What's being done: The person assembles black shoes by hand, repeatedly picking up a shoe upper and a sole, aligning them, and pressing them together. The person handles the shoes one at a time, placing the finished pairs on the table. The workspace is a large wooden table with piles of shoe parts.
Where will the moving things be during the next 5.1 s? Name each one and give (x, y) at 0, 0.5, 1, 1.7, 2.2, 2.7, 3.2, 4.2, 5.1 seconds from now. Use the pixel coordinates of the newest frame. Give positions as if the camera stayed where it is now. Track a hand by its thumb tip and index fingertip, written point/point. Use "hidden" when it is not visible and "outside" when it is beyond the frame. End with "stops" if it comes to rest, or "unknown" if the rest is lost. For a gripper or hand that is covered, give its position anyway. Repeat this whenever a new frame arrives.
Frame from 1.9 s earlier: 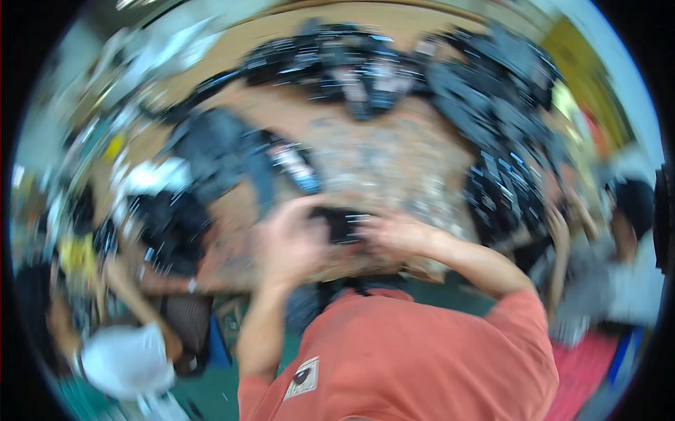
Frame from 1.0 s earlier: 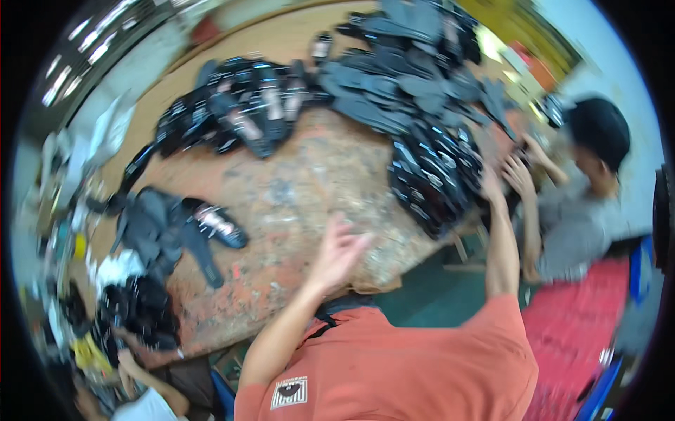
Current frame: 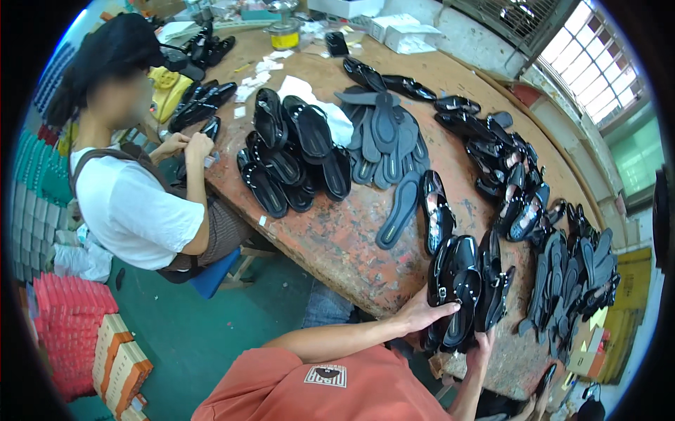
stack of black buckled shoes: (466, 292) (465, 298) (387, 56) (331, 71) (322, 69) stops
bunch of gray insoles: (382, 137) (382, 137) (382, 137) (372, 135) (468, 124) (545, 174) (533, 161) (503, 185) (497, 215)
heap of black studded shoes: (506, 174) (506, 174) (506, 174) (506, 174) (506, 174) (506, 174) (475, 179) (459, 199) (460, 220)
gray insole: (400, 209) (400, 209) (400, 209) (400, 209) (423, 220) (483, 208) (493, 228) (478, 273) (475, 279)
left hand: (459, 305)/(449, 279) (445, 325)/(447, 288) (401, 47)/(362, 31) (338, 55)/(316, 48) (374, 159)/(365, 138) (410, 222)/(407, 196) (456, 105)/(447, 88) (467, 145)/(462, 141) (472, 257)/(494, 215)
right hand: (484, 325)/(489, 305) (469, 329)/(475, 312) (422, 72)/(403, 74) (369, 129)/(419, 117) (477, 119)/(490, 111) (567, 170)/(559, 168) (561, 163)/(546, 164) (516, 205)/(532, 181) (462, 294)/(502, 288)

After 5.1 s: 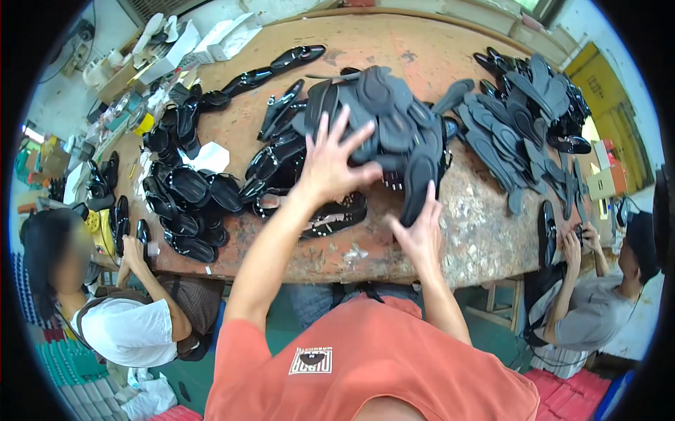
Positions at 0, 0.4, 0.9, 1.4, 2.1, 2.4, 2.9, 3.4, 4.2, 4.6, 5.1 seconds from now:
bunch of gray insoles: (374, 121) (381, 99) (376, 96) (370, 95) (377, 100) (372, 101) stops
gray insole: (419, 187) (437, 166) (438, 173) (429, 177) (441, 230) (457, 258) (467, 255) (473, 243) (371, 256) (371, 258) (377, 253)
black shoe with studded strap: hidden (378, 146) hidden hidden hidden hidden (380, 146) (342, 254) (361, 258) stops
left hand: (379, 175)/(371, 123) (333, 116)/(330, 77) (412, 143)/(418, 126) (406, 143)/(420, 128) (408, 149)/(419, 134) (408, 148)/(418, 132) (400, 182)/(390, 175) (315, 248)/(315, 246) (322, 274)/(319, 264) (331, 274)/(323, 265) (334, 260)/(329, 258)
right hand: (406, 211)/(443, 179) (438, 204)/(461, 170) (427, 158)/(456, 128) (439, 148)/(445, 133) (461, 259)/(462, 252) (484, 276)/(494, 271) (476, 282)/(481, 273) (461, 250)/(478, 243) (367, 265)/(360, 259) (366, 266)/(359, 261) (370, 265)/(359, 253)

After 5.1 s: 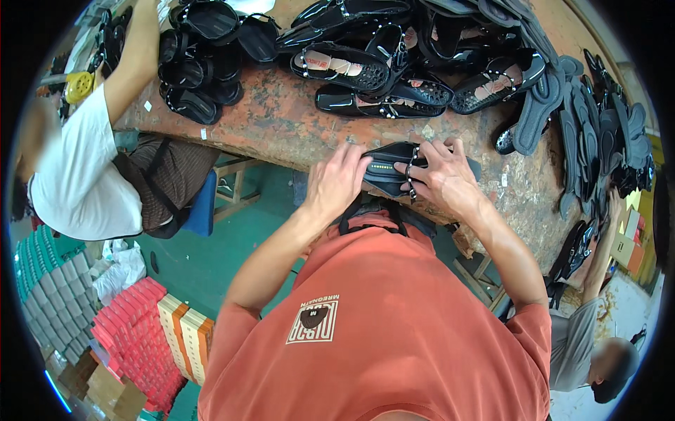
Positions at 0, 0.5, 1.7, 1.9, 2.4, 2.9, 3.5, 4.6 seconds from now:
gray insole: (409, 169) (427, 171) (420, 168) (414, 168) (412, 167) hidden hidden hidden
black shoe with studded strap: (404, 172) (427, 175) (413, 170) (404, 171) (410, 169) (456, 162) (221, 20) outside
gray insole: (538, 111) (538, 111) (538, 111) (538, 111) (538, 111) (538, 111) (538, 111) (460, 187)
left hand: (370, 162)/(365, 157) (375, 200)/(413, 183) (377, 194)/(405, 189) (373, 201)/(402, 178) (412, 210)/(435, 171) (444, 181)/(486, 137) (201, 52)/(181, 47) (535, 52)/(546, 58)
right hand: (410, 186)/(403, 166) (438, 190)/(440, 178) (425, 188)/(422, 171) (435, 192)/(438, 151) (431, 194)/(456, 130) (453, 196)/(454, 175) (537, 130)/(551, 106) (502, 180)/(489, 170)

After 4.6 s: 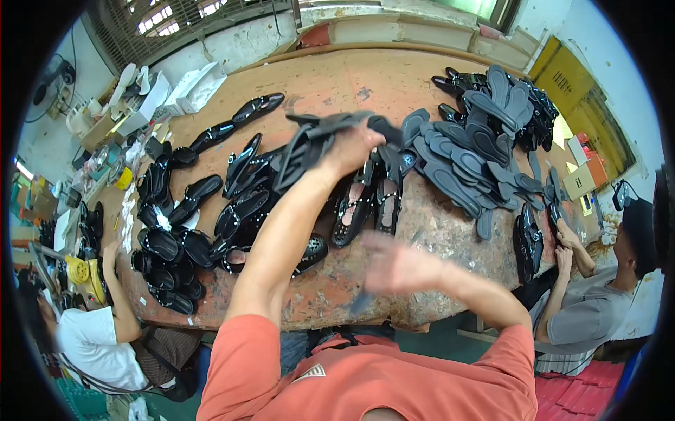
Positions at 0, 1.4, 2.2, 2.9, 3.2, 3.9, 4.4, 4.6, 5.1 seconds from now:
bunch of gray insoles: (332, 142) (330, 155) stops
gray insole: (364, 295) (333, 297) (332, 298) (336, 296) (336, 294) (341, 295) hidden hidden hidden
black shoe with studded strap: (353, 210) (335, 298) (334, 299) (337, 297) (337, 294) (341, 295) (370, 281) (337, 287) (180, 191)
left hand: (369, 150)/(380, 144) (286, 311)/(285, 305) (307, 315)/(298, 305) (325, 328)/(338, 308) (324, 326)/(338, 303) (349, 321)/(354, 294) (353, 293)/(366, 261) (321, 302)/(322, 282) (187, 221)/(171, 211)
right hand: (390, 269)/(372, 272) (348, 302)/(337, 298) (337, 306)/(326, 300) (352, 303)/(343, 290) (355, 295)/(343, 282) (368, 303)/(357, 253) (386, 300)/(384, 285) (391, 300)/(383, 286) (397, 138)/(395, 121)

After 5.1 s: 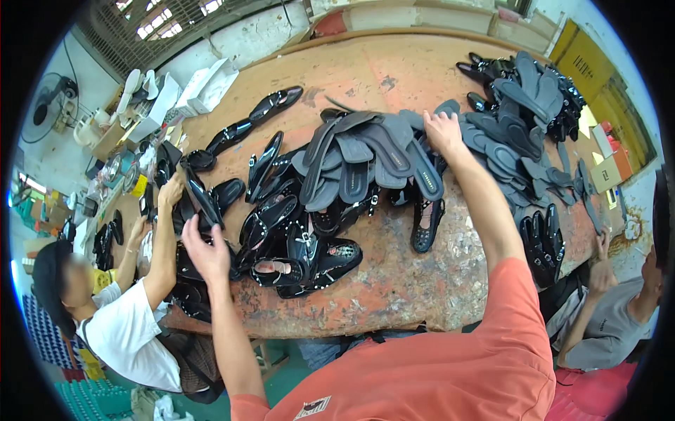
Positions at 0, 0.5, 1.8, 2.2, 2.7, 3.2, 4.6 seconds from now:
black shoe with studded strap: (200, 197) hidden (162, 278) stops
gray insole: (417, 121) (482, 196) (365, 302) (363, 303) (364, 305) (367, 303) hidden
black shoe with studded strap: (426, 221) (426, 221) (366, 302) (365, 304) (367, 304) (370, 304) (392, 288)
black shoe with studded strap: (280, 270) (297, 269) (300, 273) stops
left hand: (210, 229)/(192, 220) (378, 243)/(363, 226) (338, 324)/(325, 311) (338, 326)/(326, 312) (332, 317)/(324, 311) (350, 340)/(358, 316) (393, 317)/(398, 283)
right hand: (429, 131)/(425, 112) (505, 209)/(502, 190) (375, 311)/(366, 307) (371, 311)/(359, 309) (371, 313)/(357, 309) (389, 302)/(383, 284) (405, 299)/(391, 251)

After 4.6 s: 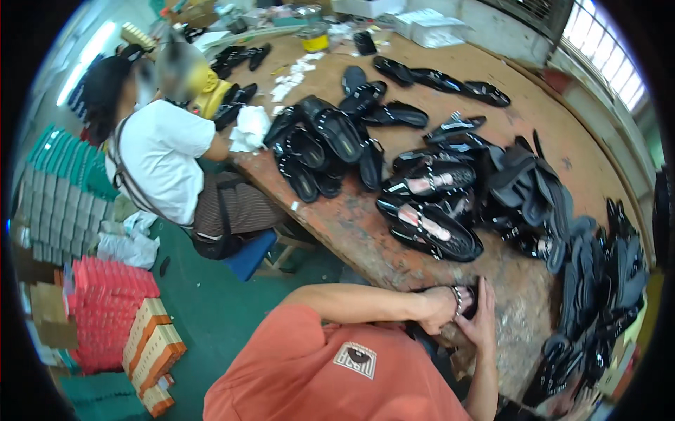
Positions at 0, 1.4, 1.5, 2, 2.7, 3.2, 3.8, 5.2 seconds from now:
gray insole: hidden (539, 149) (554, 155) (506, 306) (497, 329) (506, 341) (454, 300) (443, 301)
gray insole: hidden hidden hidden (524, 266) (502, 280) stops
black shoe with studded strap: (429, 226) (429, 226) (429, 226) (429, 226) (429, 226) (438, 276) (448, 297) (442, 301)
left hand: (435, 325)/(463, 304) (515, 178)/(516, 151) (539, 214)/(537, 186) (513, 269)/(515, 242) (458, 266)/(452, 279) (406, 266)/(407, 262) (402, 286)/(402, 273) (412, 283)/(406, 278)
right hand: (453, 319)/(483, 277) (547, 170)/(545, 162) (567, 164)/(564, 162) (489, 329)/(496, 316) (488, 353)/(500, 338) (498, 339)/(509, 343) (468, 320)/(461, 308) (447, 314)/(441, 303)

